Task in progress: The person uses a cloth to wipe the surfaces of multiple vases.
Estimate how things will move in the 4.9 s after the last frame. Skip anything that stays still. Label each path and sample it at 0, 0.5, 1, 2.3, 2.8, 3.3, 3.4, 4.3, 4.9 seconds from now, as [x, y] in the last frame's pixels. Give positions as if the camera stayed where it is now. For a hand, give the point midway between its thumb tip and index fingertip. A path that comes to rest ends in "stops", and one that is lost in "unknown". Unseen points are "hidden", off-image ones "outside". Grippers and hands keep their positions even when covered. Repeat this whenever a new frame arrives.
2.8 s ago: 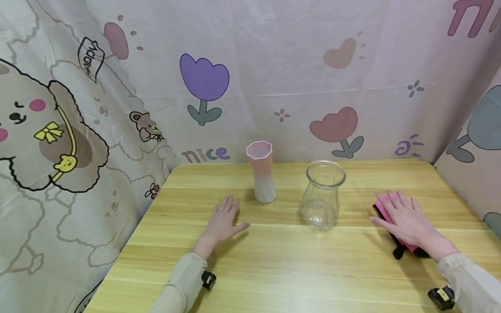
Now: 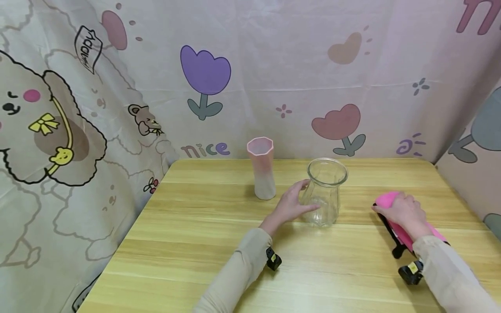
pink cloth with black trim: [401, 226] [402, 224] [407, 222] [387, 216] [362, 200] [349, 201] [349, 202] stops
right hand: [386, 204] [388, 210] [384, 209] [373, 190] [353, 183] [341, 184] [340, 184] [343, 184] [344, 188]

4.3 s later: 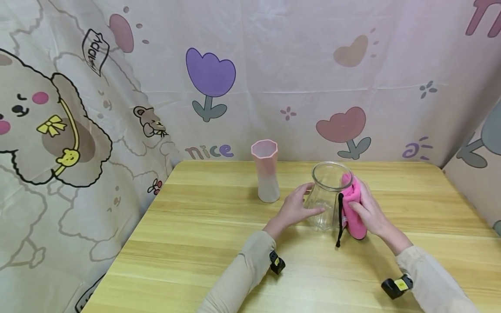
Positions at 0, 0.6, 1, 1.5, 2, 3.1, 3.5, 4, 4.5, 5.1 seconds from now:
pink cloth with black trim: [352, 207] [354, 210] [358, 210] [359, 203] [360, 215] [368, 227] [363, 209] [363, 207] [359, 219] [368, 233]
right hand: [348, 188] [349, 192] [353, 192] [357, 189] [348, 197] [349, 207] [357, 191] [356, 190] [348, 200] [348, 216]

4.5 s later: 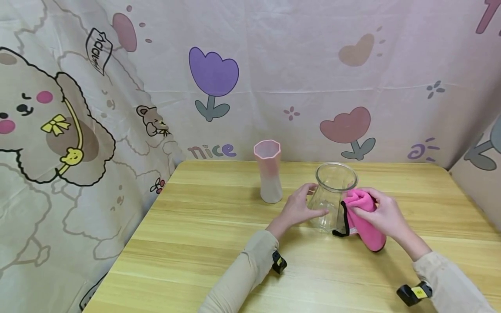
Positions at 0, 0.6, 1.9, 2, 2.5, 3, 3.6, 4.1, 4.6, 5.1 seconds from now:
pink cloth with black trim: [363, 221] [372, 235] [366, 214] [368, 213] [376, 209] [377, 212] [377, 216] [375, 218] [374, 211] [361, 210]
right hand: [352, 202] [351, 218] [355, 194] [359, 192] [369, 187] [369, 189] [369, 193] [367, 196] [366, 191] [352, 193]

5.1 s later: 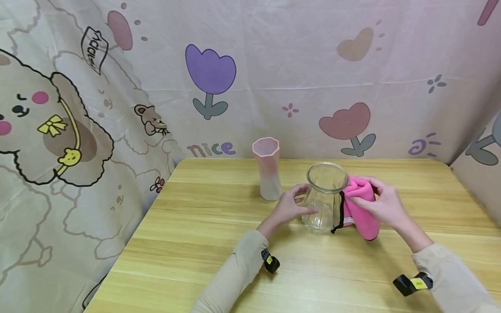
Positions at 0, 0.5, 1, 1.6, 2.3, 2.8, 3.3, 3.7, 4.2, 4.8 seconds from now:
pink cloth with black trim: [361, 208] [361, 223] [366, 235] [367, 233] [364, 208] [357, 215] [363, 228] [365, 236] [369, 239] [360, 219]
right hand: [351, 190] [344, 203] [344, 216] [346, 212] [355, 188] [347, 195] [344, 207] [344, 218] [344, 222] [346, 202]

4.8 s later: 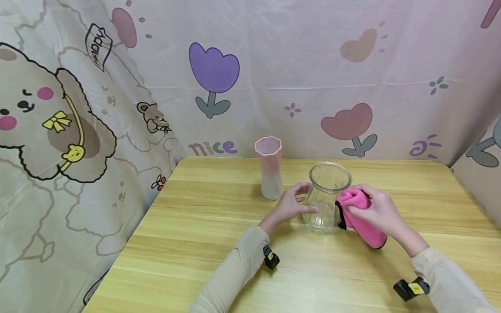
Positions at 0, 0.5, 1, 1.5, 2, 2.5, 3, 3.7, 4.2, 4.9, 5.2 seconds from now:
pink cloth with black trim: [361, 218] [364, 209] [371, 209] [372, 211] [371, 212] [372, 213] [374, 216] [368, 221] [369, 210] [362, 213] [361, 222]
right hand: [347, 201] [355, 192] [363, 191] [365, 193] [363, 193] [364, 193] [365, 197] [359, 202] [361, 193] [351, 196] [348, 203]

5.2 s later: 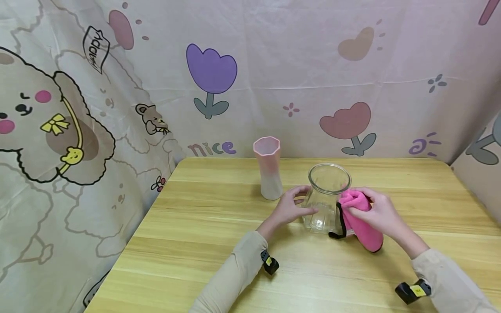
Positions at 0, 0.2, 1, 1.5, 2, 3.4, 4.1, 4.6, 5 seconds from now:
pink cloth with black trim: [360, 221] [362, 224] [367, 238] [367, 226] [361, 214] [362, 223] [368, 238] [369, 233] [361, 220]
right hand: [346, 202] [346, 206] [345, 222] [348, 207] [350, 195] [346, 204] [345, 220] [346, 213] [345, 200]

